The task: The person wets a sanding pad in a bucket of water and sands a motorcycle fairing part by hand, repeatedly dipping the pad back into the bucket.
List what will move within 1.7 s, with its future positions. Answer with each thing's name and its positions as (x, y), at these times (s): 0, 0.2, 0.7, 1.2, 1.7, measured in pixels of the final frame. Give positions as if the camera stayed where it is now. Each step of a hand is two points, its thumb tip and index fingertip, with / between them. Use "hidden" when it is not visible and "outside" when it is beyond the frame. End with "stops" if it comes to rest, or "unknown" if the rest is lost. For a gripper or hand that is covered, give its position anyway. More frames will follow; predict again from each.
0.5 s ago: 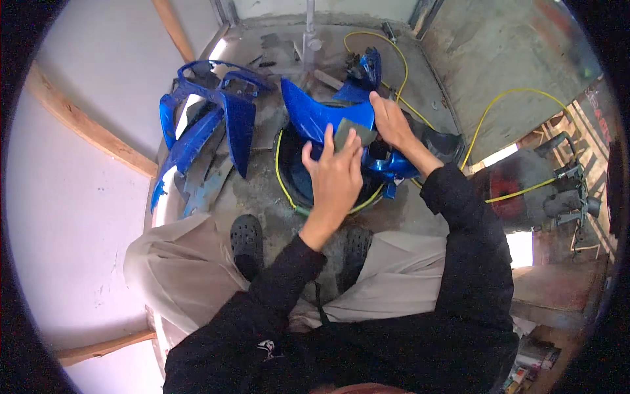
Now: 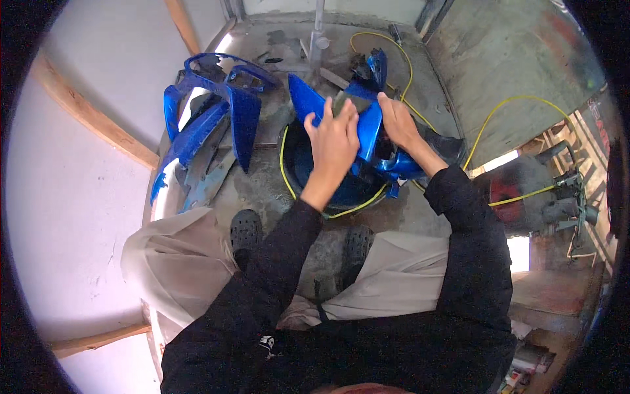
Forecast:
olive-green sanding pad: (341, 102) (324, 83) (301, 97) hidden hidden
glossy blue motorcycle fairing: (362, 123) (353, 126) (349, 127) (359, 119) (345, 120)
left hand: (354, 117)/(351, 106) (314, 87)/(316, 100) (297, 95)/(296, 92) (318, 170)/(317, 164) (317, 158)/(320, 152)

